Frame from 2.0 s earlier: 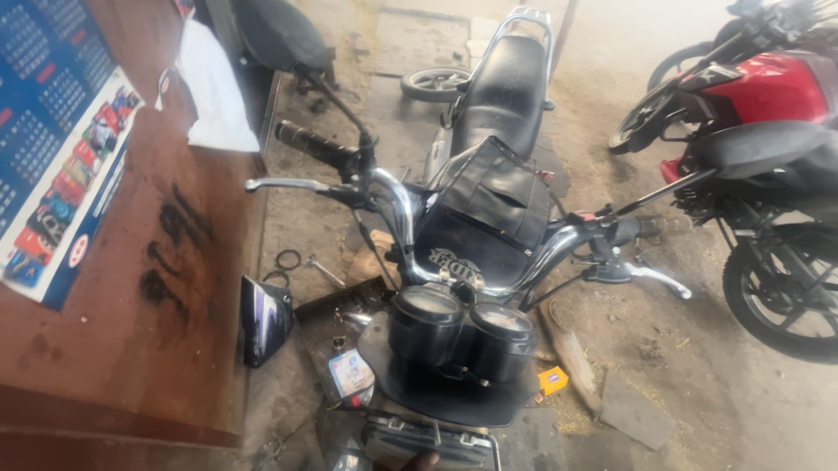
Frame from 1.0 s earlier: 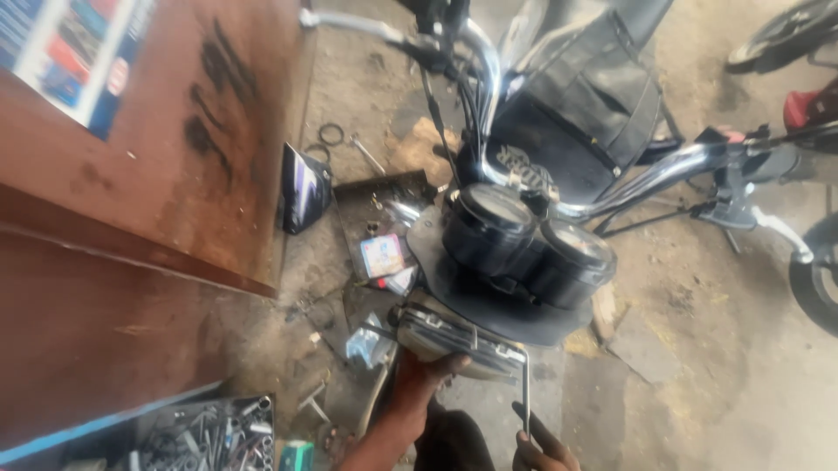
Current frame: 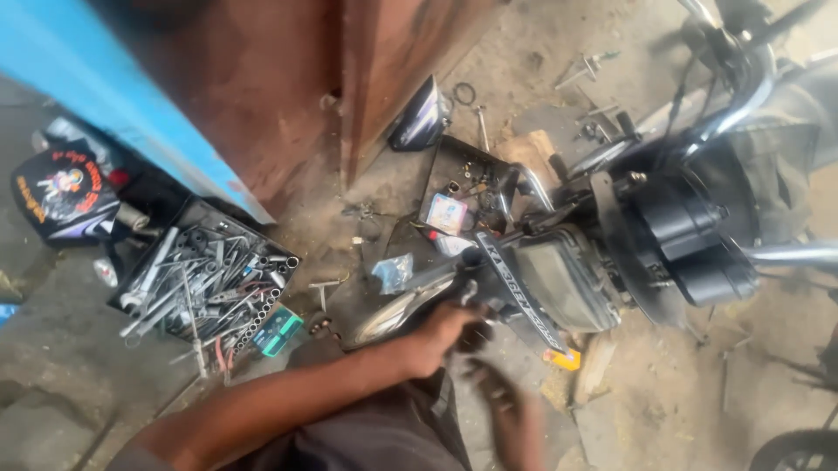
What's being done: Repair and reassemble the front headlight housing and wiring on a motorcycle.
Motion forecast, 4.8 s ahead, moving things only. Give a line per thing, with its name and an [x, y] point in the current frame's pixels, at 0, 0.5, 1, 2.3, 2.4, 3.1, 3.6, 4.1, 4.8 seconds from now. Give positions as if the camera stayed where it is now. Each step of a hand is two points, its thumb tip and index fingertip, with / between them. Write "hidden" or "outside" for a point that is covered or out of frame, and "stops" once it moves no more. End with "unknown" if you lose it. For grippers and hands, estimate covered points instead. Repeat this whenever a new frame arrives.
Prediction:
rectangular headlight unit: [566, 283] [549, 285] [575, 296] [579, 305] [578, 304] [585, 295] [587, 306] [576, 305] [576, 309]
chrome L-shaped socket wrench: [471, 304] [492, 321] [578, 284] [566, 306] [570, 307] [586, 290] [579, 295] [579, 295] [587, 284]
left hand: [485, 312]/[490, 326] [498, 328]/[509, 308] [569, 286]/[614, 255] [557, 311]/[588, 274] [556, 312]/[585, 277] [579, 278]/[600, 269] [572, 298]/[602, 273] [569, 295]/[588, 273] [581, 294]/[585, 272]
right hand: [492, 382]/[491, 361] [574, 271]/[609, 272] [559, 294]/[568, 283] [592, 292]/[594, 282] [588, 297]/[591, 285] [587, 304]/[608, 294] [589, 291]/[614, 300] [599, 306]/[602, 307] [595, 316]/[600, 308]

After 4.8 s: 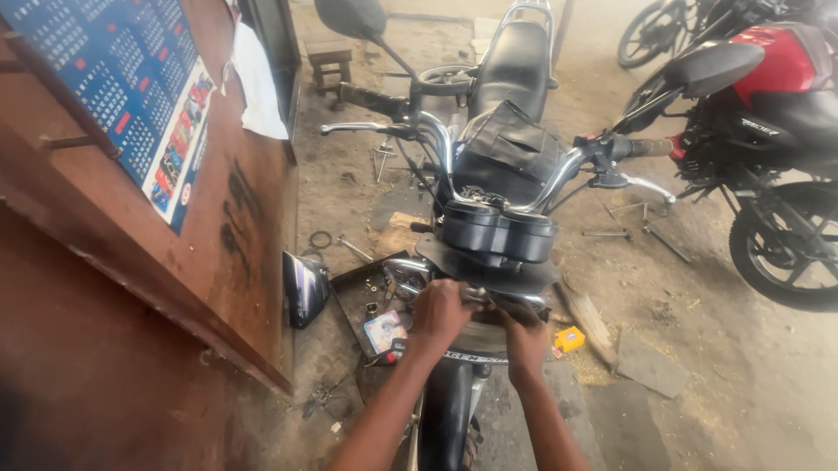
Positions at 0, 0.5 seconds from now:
right hand: [498, 310]/[497, 300] [515, 305]/[510, 298]

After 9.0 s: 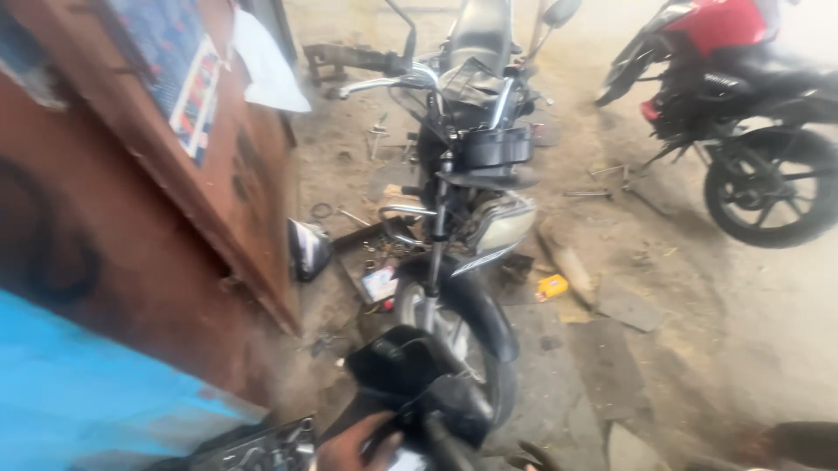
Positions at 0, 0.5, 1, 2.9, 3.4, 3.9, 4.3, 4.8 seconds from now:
black headlight cowl with indicators: [406, 392] [426, 295] [481, 286] [440, 232] [405, 235] [418, 273] [424, 273] [425, 240]
left hand: [392, 434]/[388, 410] [522, 362]/[527, 337] [477, 367]/[491, 366] [441, 302]/[442, 299] [372, 296]/[384, 296] [400, 305]/[399, 306] [407, 295]/[411, 292] [424, 263]/[439, 241]

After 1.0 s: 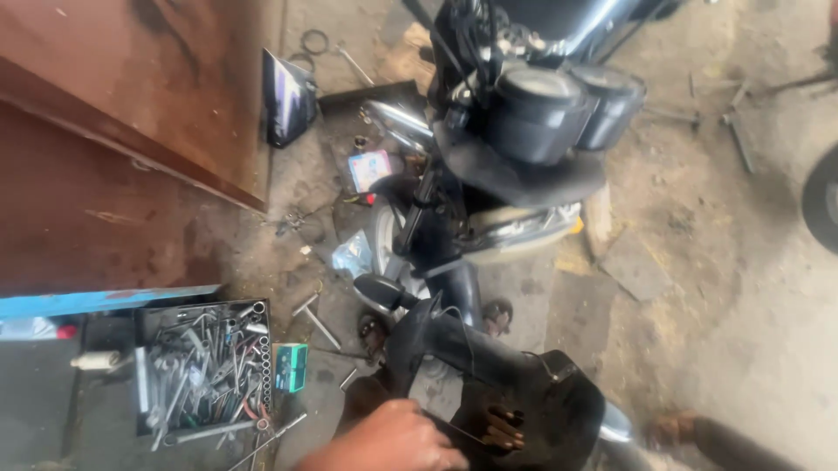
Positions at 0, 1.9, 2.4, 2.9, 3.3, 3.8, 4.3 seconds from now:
black headlight cowl with indicators: [484, 386] [448, 312] [389, 298] [397, 327] [409, 320] [418, 328] [413, 337]
left hand: [439, 466]/[458, 461] [419, 379]/[422, 374] [317, 352]/[334, 358] [353, 388]/[351, 386] [363, 398]/[373, 381] [417, 285]/[450, 256] [428, 281]/[439, 265]

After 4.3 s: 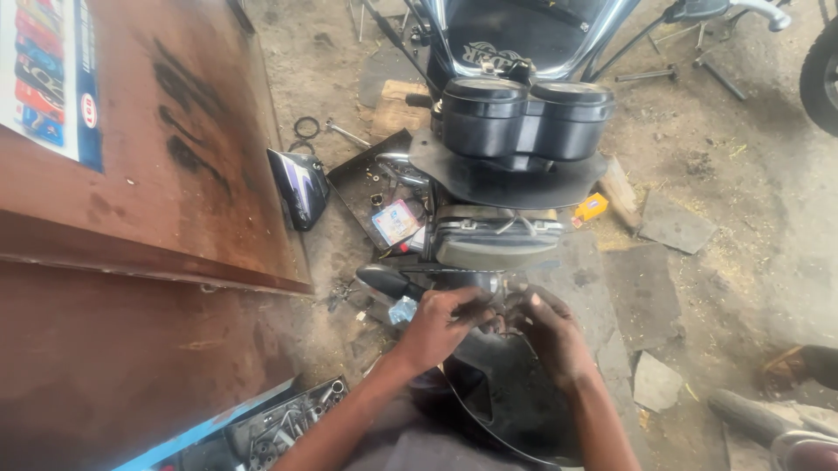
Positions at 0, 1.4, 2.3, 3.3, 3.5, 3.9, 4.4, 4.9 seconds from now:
rectangular headlight unit: [498, 241] [413, 216] [494, 237] [507, 243] stops
black headlight cowl with indicators: [504, 373] [453, 334] stops
left hand: [490, 315]/[494, 297] [401, 266]/[409, 256] [493, 246]/[494, 237] [486, 249]/[489, 241] [488, 248]/[491, 241] [486, 237]/[490, 229] [487, 241]/[489, 232] [484, 250]/[484, 246]
right hand: [536, 295]/[512, 289] [443, 217]/[452, 205] [519, 239]/[530, 223] [517, 245]/[524, 229] [518, 244]/[525, 228] [517, 244]/[525, 232] [518, 239]/[524, 235] [512, 245]/[519, 237]

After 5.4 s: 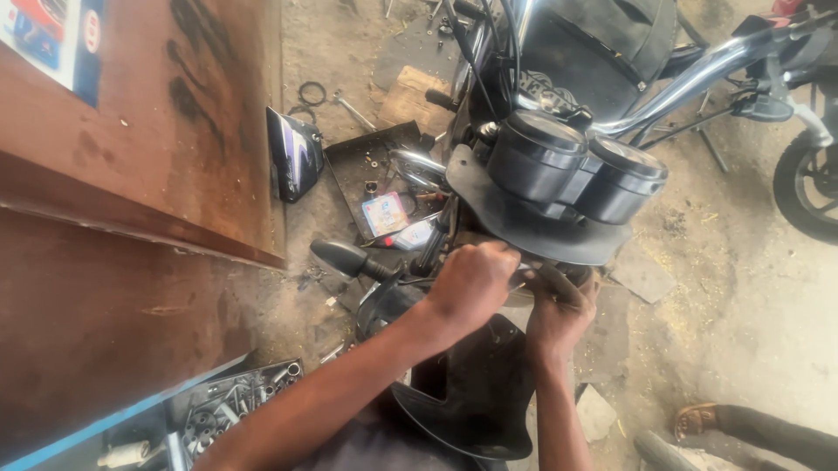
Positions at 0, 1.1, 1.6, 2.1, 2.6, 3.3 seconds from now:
right hand: [526, 278]/[539, 264] [534, 279]/[541, 265] [536, 283]/[543, 268] [542, 274]/[551, 255] [552, 275]/[537, 261] [549, 278]/[538, 260]

